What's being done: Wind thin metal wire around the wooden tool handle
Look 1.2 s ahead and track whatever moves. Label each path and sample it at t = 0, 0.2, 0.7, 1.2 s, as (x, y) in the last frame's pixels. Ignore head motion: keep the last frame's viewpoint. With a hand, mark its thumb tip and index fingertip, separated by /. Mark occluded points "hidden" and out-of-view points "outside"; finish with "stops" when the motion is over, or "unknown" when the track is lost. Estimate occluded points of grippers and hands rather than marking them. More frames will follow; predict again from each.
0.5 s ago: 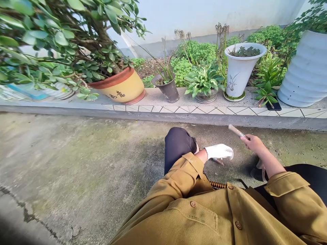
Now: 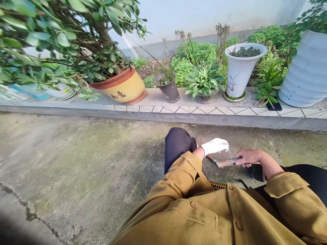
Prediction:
wooden tool handle with curved end: (236, 161) (244, 142) (242, 147) (248, 139)
thin brown stick wrapped with wire: (213, 160) (215, 162) (209, 170) (209, 170)
right hand: (234, 157)/(232, 155) (241, 144)/(240, 146) (238, 147)/(239, 148) (246, 138)/(244, 143)

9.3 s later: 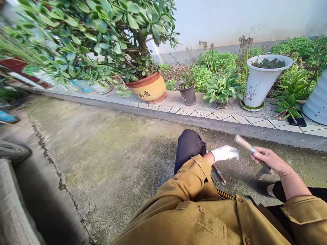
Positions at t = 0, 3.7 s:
wooden tool handle with curved end: (254, 152) (262, 148)
right hand: (253, 154)/(251, 156) (259, 149)/(259, 150)

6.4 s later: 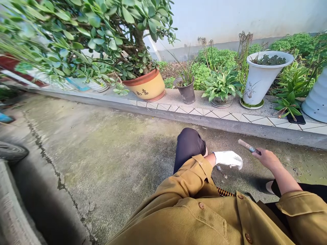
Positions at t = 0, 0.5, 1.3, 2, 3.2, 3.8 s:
wooden tool handle with curved end: (255, 151) (255, 151) (248, 176) (253, 183) (251, 153) (245, 159)
thin brown stick wrapped with wire: (219, 167) (219, 174) (216, 186) hidden (214, 176) (215, 170)
thin metal wire: hidden hidden (242, 168) (248, 174) hidden hidden
left hand: (239, 164)/(238, 165) (238, 155)/(238, 159) (239, 165)/(238, 168) (245, 167)/(242, 171) (237, 158)/(237, 163) (236, 158)/(235, 161)
right hand: (253, 153)/(253, 153) (252, 152)/(251, 156) (252, 183)/(253, 179) (258, 191)/(256, 187) (250, 156)/(250, 161) (244, 163)/(245, 166)

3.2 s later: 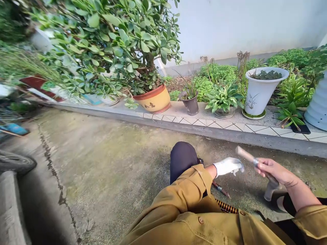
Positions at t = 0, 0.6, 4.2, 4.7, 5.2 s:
wooden tool handle with curved end: (258, 163) (252, 170) (256, 159) (254, 177) (260, 162)
thin brown stick wrapped with wire: (221, 189) (221, 182) (238, 193) (241, 193) (244, 195)
left hand: (244, 169)/(244, 174) (243, 169)/(242, 172) (249, 174)/(246, 178) (246, 175)/(244, 178) (249, 172)/(249, 176)
right hand: (257, 167)/(257, 172) (252, 175)/(253, 178) (252, 158)/(253, 163) (249, 178)/(252, 181) (260, 163)/(262, 171)

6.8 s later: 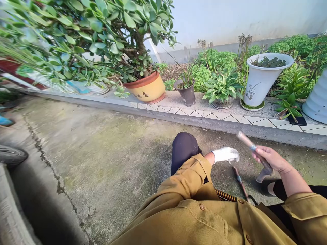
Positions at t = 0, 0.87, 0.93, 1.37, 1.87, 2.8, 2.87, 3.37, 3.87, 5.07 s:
wooden tool handle with curved end: (255, 150) (256, 149) (260, 146) (254, 154) (255, 150) (259, 147) (262, 143) (253, 166) (263, 145) (256, 150)
left hand: (241, 158)/(238, 161) (240, 157)/(239, 160) (241, 158)/(239, 162) (240, 164)/(239, 167) (240, 158)/(239, 161) (240, 153)/(239, 158) (242, 157)/(241, 162) (239, 165)/(239, 168) (243, 159)/(241, 163) (242, 167)/(240, 170)
right hand: (254, 151)/(253, 156) (255, 152)/(255, 157) (258, 146)/(258, 151) (252, 156)/(253, 158) (254, 153)/(254, 157) (258, 148)/(256, 152) (260, 144)/(257, 148) (252, 171)/(254, 172) (262, 148)/(261, 152) (254, 152)/(255, 154)

